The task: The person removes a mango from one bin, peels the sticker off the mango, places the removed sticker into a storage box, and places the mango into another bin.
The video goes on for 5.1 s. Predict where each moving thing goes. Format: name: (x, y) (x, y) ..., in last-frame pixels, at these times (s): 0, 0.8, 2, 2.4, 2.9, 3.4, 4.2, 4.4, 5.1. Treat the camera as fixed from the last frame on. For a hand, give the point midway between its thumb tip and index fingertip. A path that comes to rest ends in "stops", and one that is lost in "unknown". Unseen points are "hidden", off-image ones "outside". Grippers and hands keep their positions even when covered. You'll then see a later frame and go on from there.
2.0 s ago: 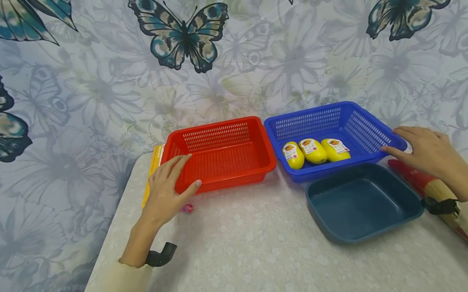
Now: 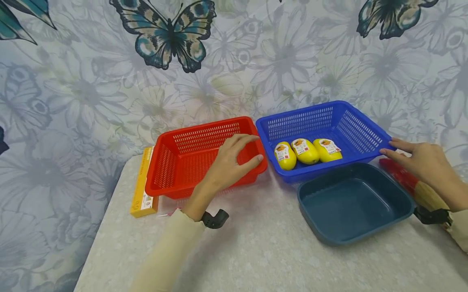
left hand: (255, 147) (287, 132) (313, 131) (315, 133) (327, 138) (328, 140) (320, 150) (320, 150) (323, 142)

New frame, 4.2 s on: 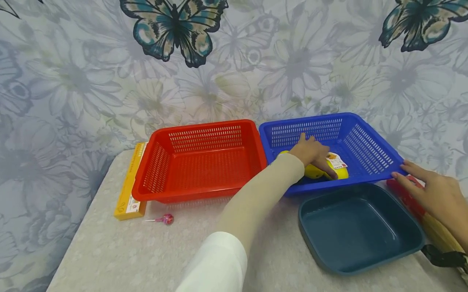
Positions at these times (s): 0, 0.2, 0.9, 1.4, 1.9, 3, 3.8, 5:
yellow mango: (336, 168) (336, 167) (333, 159) (334, 148) (319, 154) (276, 196) (253, 225) (233, 250)
white printed fruit sticker: (336, 161) (336, 159) (336, 152) (337, 139) (325, 142) (278, 185) (254, 217) (233, 241)
left hand: (328, 163) (327, 163) (331, 155) (332, 144) (319, 148) (274, 190) (250, 219) (229, 245)

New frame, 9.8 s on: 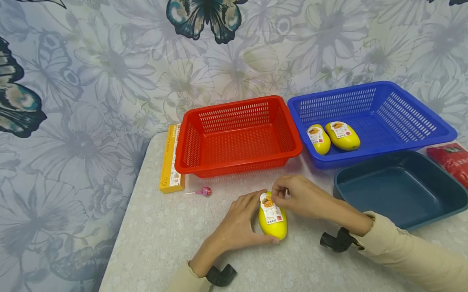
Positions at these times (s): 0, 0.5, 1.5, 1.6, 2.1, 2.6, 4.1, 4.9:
white printed fruit sticker: (271, 208) (279, 205) (342, 181) (350, 182) (366, 172) (352, 196) stops
right hand: (270, 200) (276, 195) (337, 172) (344, 171) (365, 172) (368, 173) (299, 156) (288, 155)

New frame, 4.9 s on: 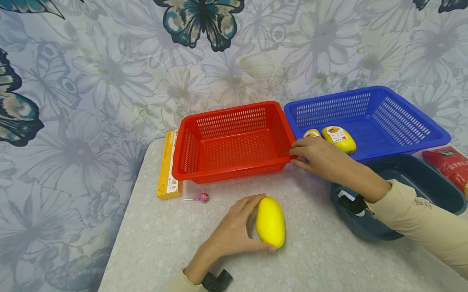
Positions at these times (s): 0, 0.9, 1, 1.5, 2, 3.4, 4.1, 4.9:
yellow mango: (271, 222) (250, 154) (250, 147) (255, 119) (261, 104) (265, 135) (266, 139) (266, 139)
left hand: (264, 219) (243, 153) (243, 145) (247, 115) (255, 103) (257, 134) stops

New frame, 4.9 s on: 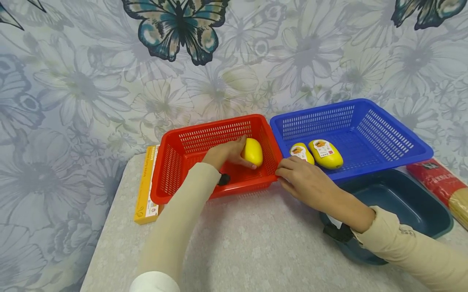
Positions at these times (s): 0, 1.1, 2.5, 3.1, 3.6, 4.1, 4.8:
left hand: (244, 150) (231, 141) (157, 187) (149, 193) stops
right hand: (271, 180) (271, 180) (271, 180) (271, 180) (271, 181) (282, 180) (319, 170)

